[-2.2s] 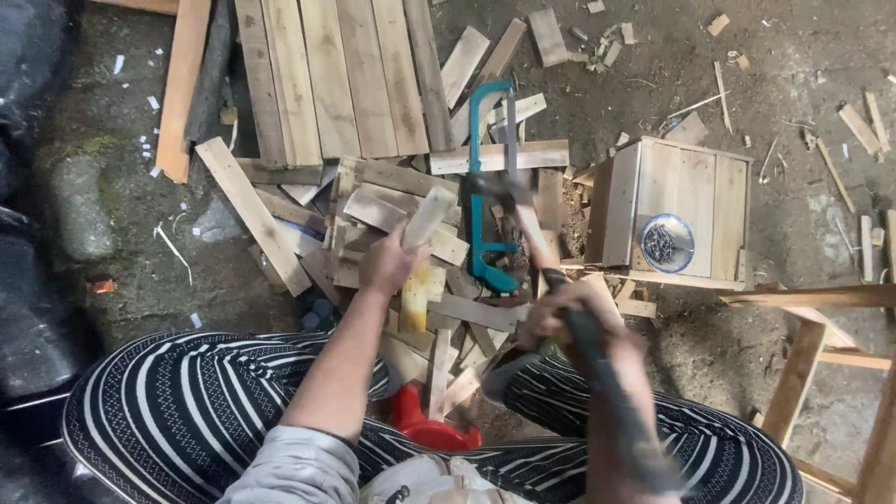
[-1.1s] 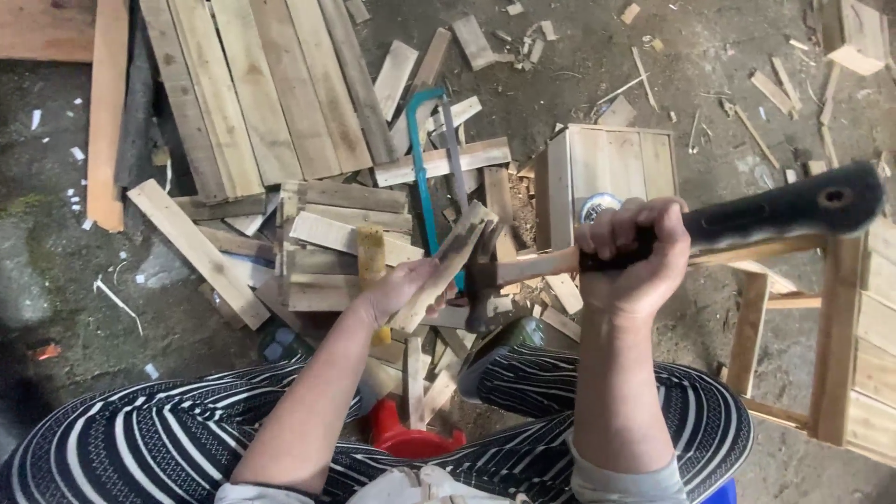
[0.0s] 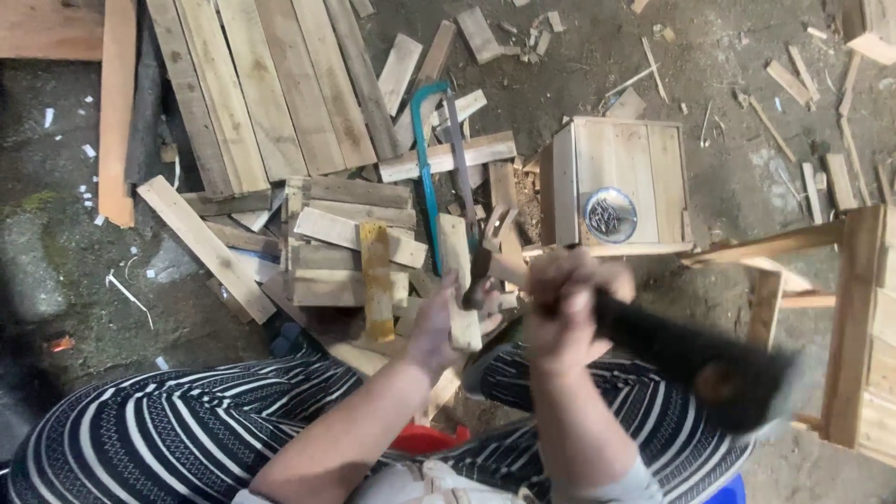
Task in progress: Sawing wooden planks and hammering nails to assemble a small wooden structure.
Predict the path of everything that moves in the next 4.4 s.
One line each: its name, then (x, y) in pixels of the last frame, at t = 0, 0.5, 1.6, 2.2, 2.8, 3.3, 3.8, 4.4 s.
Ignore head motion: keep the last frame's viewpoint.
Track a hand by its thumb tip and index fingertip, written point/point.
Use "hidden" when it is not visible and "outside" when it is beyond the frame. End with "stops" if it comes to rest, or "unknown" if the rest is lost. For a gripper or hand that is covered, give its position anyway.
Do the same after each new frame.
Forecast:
claw hammer with black grip: (616, 319) (674, 290) (614, 392) (600, 391) (589, 378) stops
short pale wooden slat: (458, 280) (442, 274) (446, 301) stops
yellow-stained wooden slat: (377, 280) (377, 280) (377, 280) (383, 290) (386, 260) (411, 269) (445, 295) (467, 337)
left hand: (456, 267)/(469, 282) (459, 269)/(451, 258) (598, 229)/(572, 241) (393, 292)/(356, 267) (365, 241)/(421, 235) (411, 252)/(432, 255) (461, 334)/(436, 293) (458, 290)/(470, 265)
right hand: (596, 279)/(584, 305) (710, 276)/(674, 289) (601, 385)/(601, 393) (575, 375)/(576, 377) (563, 365)/(567, 373) stops

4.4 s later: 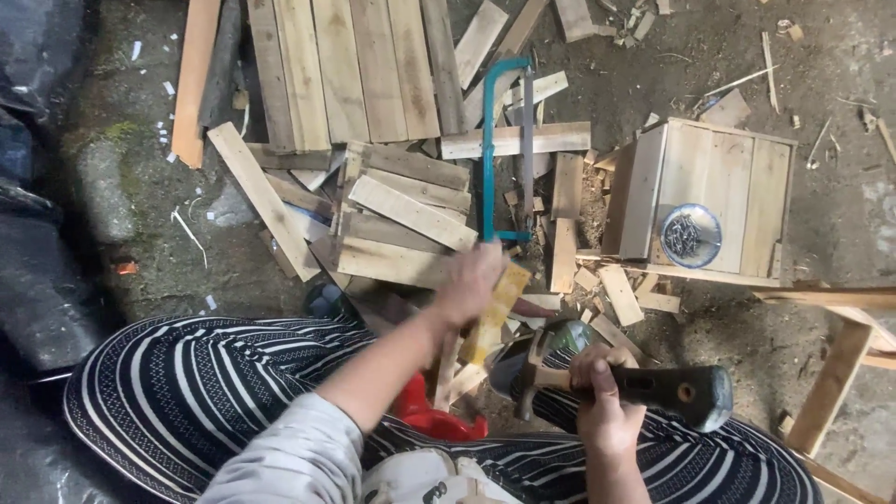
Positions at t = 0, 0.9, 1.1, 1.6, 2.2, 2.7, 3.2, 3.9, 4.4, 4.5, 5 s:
claw hammer with black grip: (616, 382) (623, 387) (622, 389) (620, 391) (619, 396) (615, 398) (604, 395) (595, 395) (561, 353) (565, 326) (543, 337)
light wooden slat: (413, 214) (400, 245) (405, 254) (467, 325) stops
small slatted wooden crate: (402, 217) (402, 217) (402, 217) (402, 217) (396, 215) (365, 202) (379, 218) (384, 227) (384, 225) (380, 224) (387, 213)
left hand: (494, 269)/(510, 246) (397, 244)/(401, 237) (402, 258)/(409, 243) (438, 293)/(452, 257) (399, 266)/(431, 231) (365, 222)/(384, 185) (394, 254)/(376, 210) (353, 230)/(334, 240) (349, 224)/(325, 231) (344, 222)/(321, 229) (341, 211)/(332, 211)
right hand: (594, 364)/(599, 373) (588, 362)/(596, 375) (590, 363)/(598, 375) (589, 360)/(602, 373) (583, 357)/(587, 368) (579, 359)/(586, 372) (579, 357)/(587, 368) (579, 359)/(582, 365) (552, 348)/(558, 330) (556, 336)/(567, 323) (550, 356)/(547, 328)

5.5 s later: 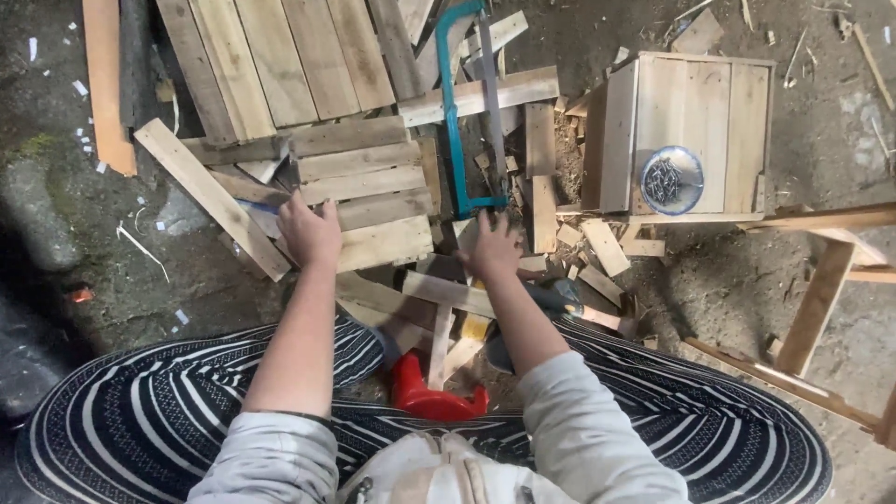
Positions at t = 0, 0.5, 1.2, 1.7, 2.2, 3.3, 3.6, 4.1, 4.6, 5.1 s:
teal hacksaw: (455, 119) (455, 119) (455, 119) (455, 119) (455, 119) (485, 116) (526, 138) (473, 209) (460, 185) (453, 195)
yellow-stained wooden slat: (483, 287) (477, 281) (473, 279) (450, 311) (473, 275) stops
left hand: (330, 204)/(299, 196) (332, 209)/(297, 200) (337, 215)/(295, 202) (337, 216)/(295, 203) (336, 210)/(296, 200) (336, 204)/(296, 192) (343, 204)/(303, 211) (401, 203)/(367, 162) (412, 206)/(378, 166) (409, 200)/(376, 165)
right hand: (459, 255)/(484, 217) (446, 301)/(432, 255) (461, 295)/(449, 260) (438, 319)/(433, 301) (454, 290)/(448, 249) (495, 215)/(506, 174) (538, 267)/(542, 236) (503, 325)/(509, 282) (486, 297)/(491, 262) (469, 303)/(478, 274)

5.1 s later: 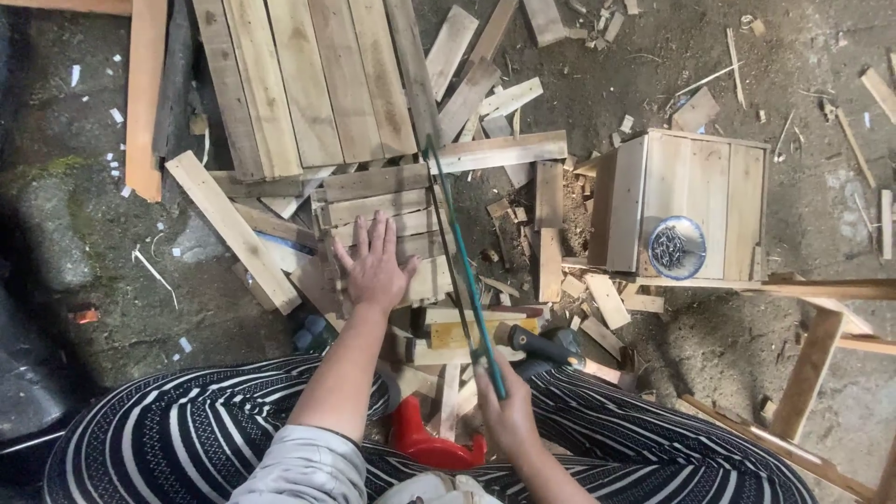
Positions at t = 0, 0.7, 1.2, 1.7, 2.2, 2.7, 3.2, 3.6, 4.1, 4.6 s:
teal hacksaw: (466, 266) (455, 241) (450, 229) (454, 228) (454, 225) (451, 222) (452, 223) (455, 226) (452, 204) (464, 250)
right hand: (473, 369)/(482, 339) (462, 333)/(466, 318) (454, 323)/(463, 304) (457, 327)/(466, 309) (457, 327)/(468, 305) (452, 325)/(466, 300) (451, 327)/(466, 302) (455, 323)/(467, 303) (454, 300)/(466, 283) (468, 350)/(477, 324)

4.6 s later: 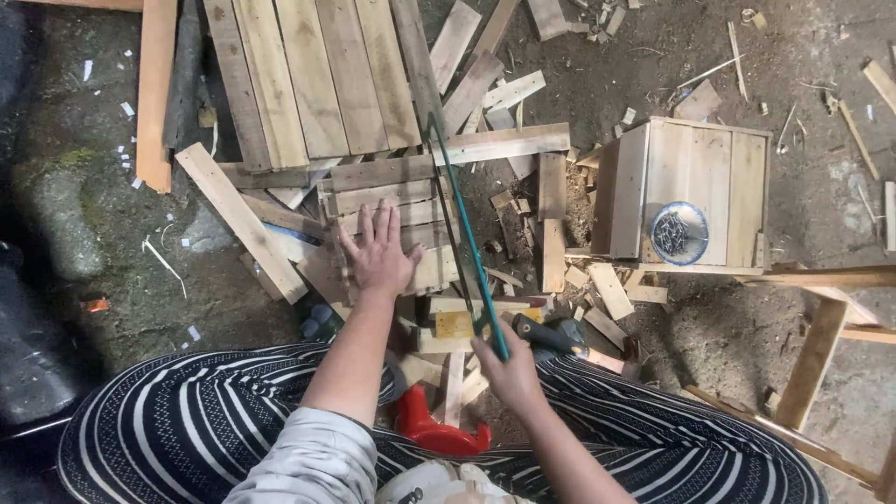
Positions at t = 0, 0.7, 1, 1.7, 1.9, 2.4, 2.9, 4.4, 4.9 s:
teal hacksaw: (469, 241) (445, 191) (457, 212) (446, 194) (474, 265) (447, 170) (459, 231) (449, 208) (453, 206)
left hand: (421, 246)/(393, 208) (420, 246)/(392, 210) (421, 247)/(393, 211) (419, 247)/(393, 212) (421, 245)/(390, 207) (420, 246)/(392, 211) (418, 245)/(390, 210) (441, 232)/(413, 215) unknown
right hand: (472, 341)/(482, 315) (454, 292)/(466, 267) (459, 317)/(472, 291) (449, 295)/(462, 269) (480, 366)/(480, 354) (448, 270)/(460, 251) (462, 323)/(468, 311) (451, 305)/(463, 282) (456, 301)/(468, 275)

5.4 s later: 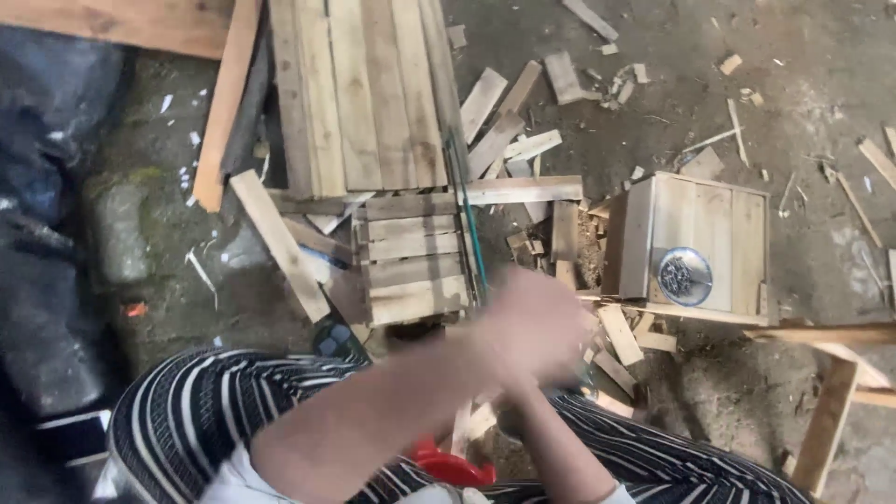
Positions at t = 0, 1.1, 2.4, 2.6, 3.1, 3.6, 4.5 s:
teal hacksaw: (470, 231) (472, 230) (465, 218) (481, 274) (470, 209) (474, 227) (469, 221)
left hand: (589, 311)/(573, 315) (427, 312)/(419, 247) stops
right hand: (472, 322)/(484, 301) (473, 323)/(479, 304) (464, 306)/(474, 280) (484, 376)/(494, 354) (469, 301)/(473, 291) (481, 319)/(488, 310) (466, 308)/(478, 284)

